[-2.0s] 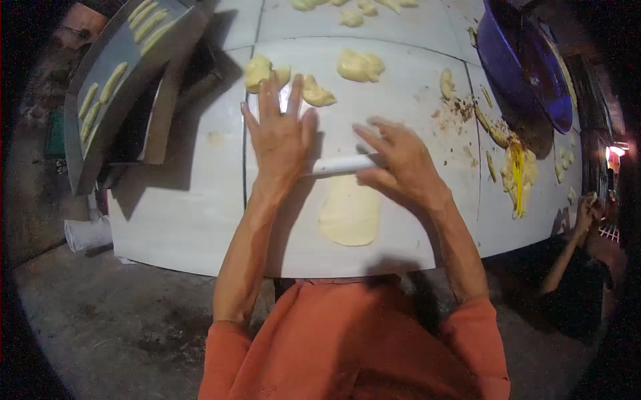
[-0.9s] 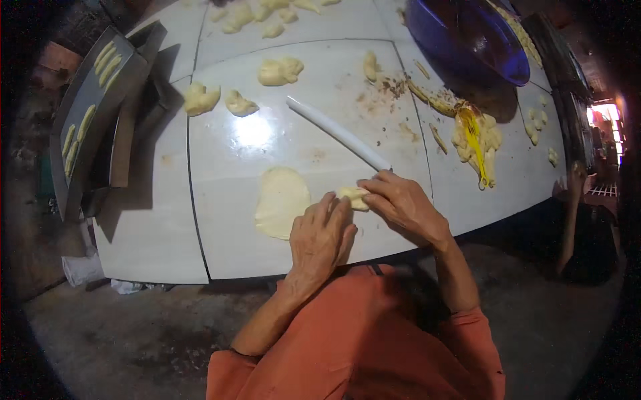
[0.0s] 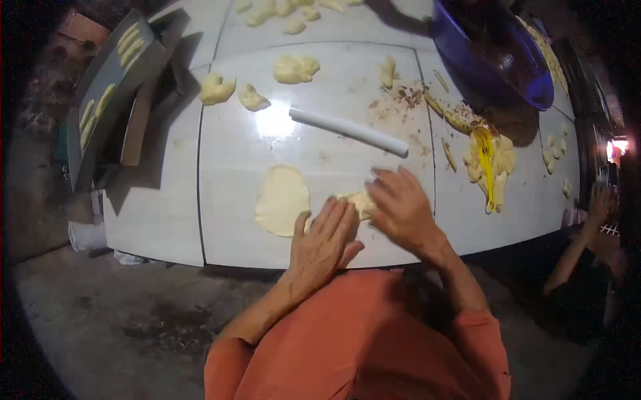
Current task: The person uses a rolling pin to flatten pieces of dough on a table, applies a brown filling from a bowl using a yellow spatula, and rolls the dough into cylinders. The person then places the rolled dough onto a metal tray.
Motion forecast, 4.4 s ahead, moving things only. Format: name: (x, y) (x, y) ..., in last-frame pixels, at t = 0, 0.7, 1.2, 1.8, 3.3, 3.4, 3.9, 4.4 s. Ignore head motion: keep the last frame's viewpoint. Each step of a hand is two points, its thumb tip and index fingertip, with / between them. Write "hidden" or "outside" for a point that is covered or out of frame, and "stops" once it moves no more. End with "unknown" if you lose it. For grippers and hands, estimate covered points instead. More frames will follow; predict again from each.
white rolling pin: (350, 130) (351, 209) (349, 159) (356, 238) (351, 148) (360, 146) (410, 133) (410, 133)
pale dough piece: (358, 204) (353, 194) stops
left hand: (360, 247)/(349, 205) (340, 217)/(329, 182) (334, 132)/(320, 100) (353, 250)/(344, 216) (338, 96)/(327, 68) (329, 115)/(325, 86) (353, 221)/(340, 179) (321, 246)/(302, 206)
right hand: (362, 217)/(362, 179) (368, 218)/(371, 182) (363, 173)/(360, 136) (374, 248)/(369, 224) (361, 162)/(352, 128) (375, 164)/(371, 137) (355, 223)/(361, 178) (423, 196)/(434, 177)

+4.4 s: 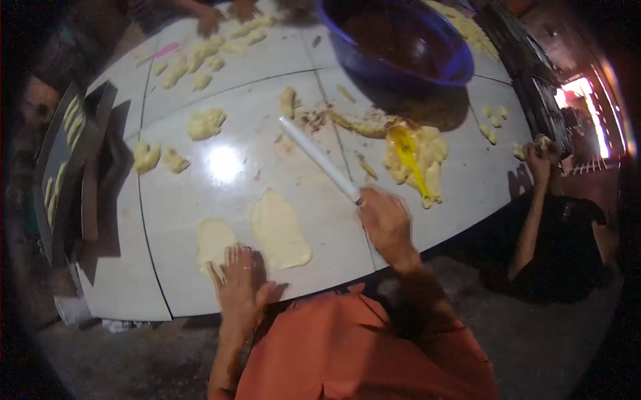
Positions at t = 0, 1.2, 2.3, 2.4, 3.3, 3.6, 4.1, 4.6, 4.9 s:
yellow spatula: (410, 160) (382, 66) (405, 67) (392, 97) (324, 226) (325, 232) (410, 45) (391, 65) (400, 64)
left hand: (273, 280)/(246, 247) (208, 265)/(176, 260) (207, 265)/(174, 255) (207, 262)/(174, 251) (217, 265)/(183, 251) (218, 266)/(184, 250) (213, 274)/(179, 262) (211, 278)/(176, 261) (212, 272)/(178, 261)
right hand: (357, 213)/(363, 191) (391, 69)/(391, 66) (415, 71)/(420, 82) (406, 100)/(414, 111) (337, 240)/(351, 236) (340, 240)/(352, 235) (422, 57)/(424, 58) (401, 65)/(409, 74) (413, 64)/(421, 74)

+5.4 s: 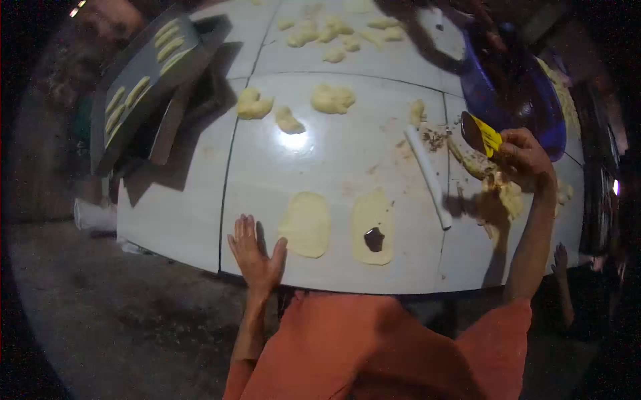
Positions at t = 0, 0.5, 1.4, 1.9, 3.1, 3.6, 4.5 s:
yellow spatula: (486, 137) (321, 234) (351, 239) (526, 146) (492, 207) stops
thin banana strip: (462, 128) (462, 128) (462, 128) (462, 128) (461, 128) (432, 197) (374, 249)
left hand: (281, 240)/(249, 215) (291, 243)/(260, 217) (290, 242)/(264, 214) (279, 241)/(255, 216) (277, 247)/(250, 223) (279, 246)/(256, 223) (359, 259)/(359, 251)
right hand: (496, 147)/(493, 152) (341, 241)/(352, 237) (367, 251)/(374, 251) (527, 172)/(532, 158) (462, 132)/(466, 131) (437, 204)/(436, 201) (387, 259)/(391, 251)

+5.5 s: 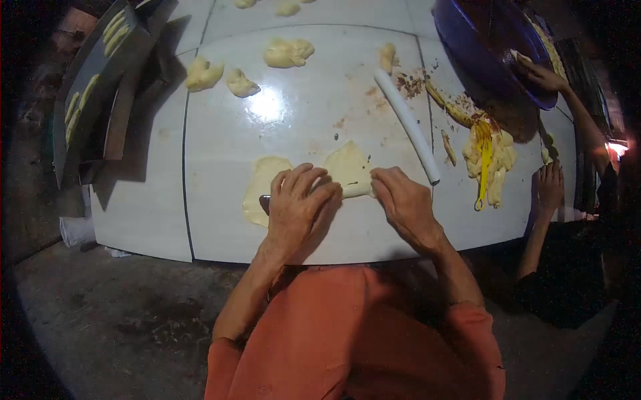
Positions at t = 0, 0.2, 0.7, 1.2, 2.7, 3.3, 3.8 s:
pale dough piece: (349, 175) (349, 175) (347, 170) (347, 165) (347, 148) (371, 191) (371, 191)
thin banana strip: (448, 147) (448, 147) (448, 147) (448, 147) (448, 147) (443, 142) (378, 152)
left hand: (333, 198)/(334, 185) (332, 199)/(336, 186) (333, 191)/(332, 177) (329, 181)/(333, 167) (321, 159)/(327, 145) (309, 201)/(315, 177) (247, 226)/(242, 211)
right hand: (372, 186)/(376, 177) (371, 194)/(372, 183) (367, 188)/(367, 173) (367, 176)/(366, 159) (358, 154)/(363, 143) (447, 154)/(451, 148) (399, 160)/(390, 160)

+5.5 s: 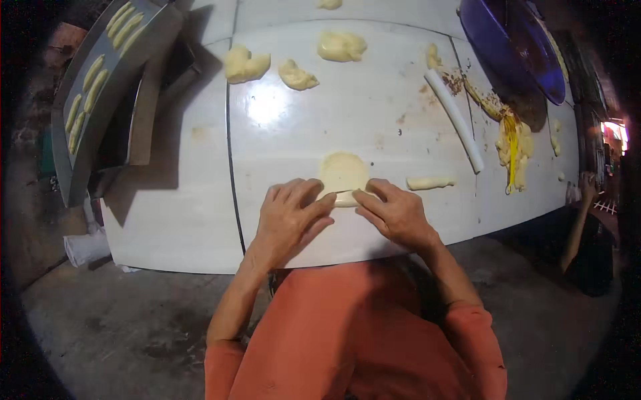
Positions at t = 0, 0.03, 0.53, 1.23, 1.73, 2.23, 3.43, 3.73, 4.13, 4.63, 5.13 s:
pale dough piece: (344, 182) (343, 182) (342, 178) (341, 175) (343, 172) (345, 169) (333, 153) (339, 154) (430, 200) (435, 192) (436, 196)
left hand: (325, 215)/(326, 200) (328, 216)/(328, 200) (331, 216)/(332, 194) (322, 210)/(325, 194) (324, 198)/(319, 181) (325, 197)/(332, 167) (313, 166)/(313, 143) (313, 161)/(315, 147) (398, 207)/(404, 195) (393, 199)/(407, 169) (408, 207)/(411, 202)
right hand: (364, 206)/(361, 192) (361, 207)/(359, 193) (361, 212)/(358, 189) (360, 199)/(361, 179) (368, 184)/(373, 172) (367, 191)/(364, 163) (347, 161)/(348, 135) (354, 159)/(354, 157) (432, 208)/(434, 194) (436, 199)/(445, 175) (431, 212)/(437, 201)

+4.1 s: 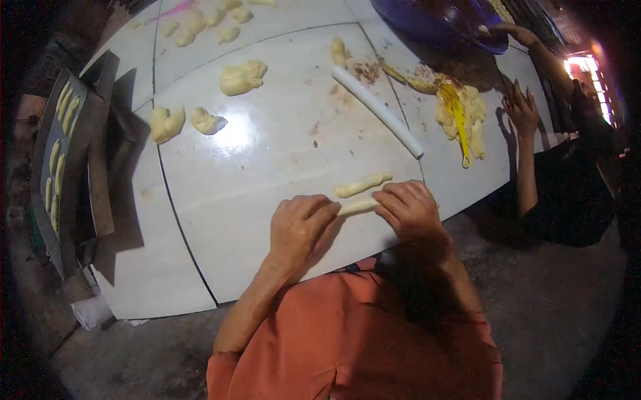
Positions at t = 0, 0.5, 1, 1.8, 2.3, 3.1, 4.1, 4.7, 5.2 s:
pale dough piece: (358, 206) (363, 195) (365, 199) (368, 195) (366, 193) (59, 207) (56, 170) hidden hidden
pale dough piece: (363, 184) (362, 184) (362, 185) (364, 184) (365, 186) (56, 200) (53, 166) hidden hidden
left hand: (336, 218)/(337, 206) (333, 210)/(336, 177) (350, 214)/(349, 210) (344, 208)/(346, 183) (339, 203)/(336, 199) (57, 231)/(51, 218) (49, 184)/(50, 177) (49, 278)/(42, 269) (95, 307)/(88, 296)
right hand: (377, 208)/(374, 194) (383, 196)/(383, 170) (381, 211)/(383, 199) (389, 195)/(390, 172) (386, 191)/(385, 174) (66, 180)/(57, 176) (53, 154)/(52, 155) (95, 224)/(91, 212) (345, 190)/(373, 163)

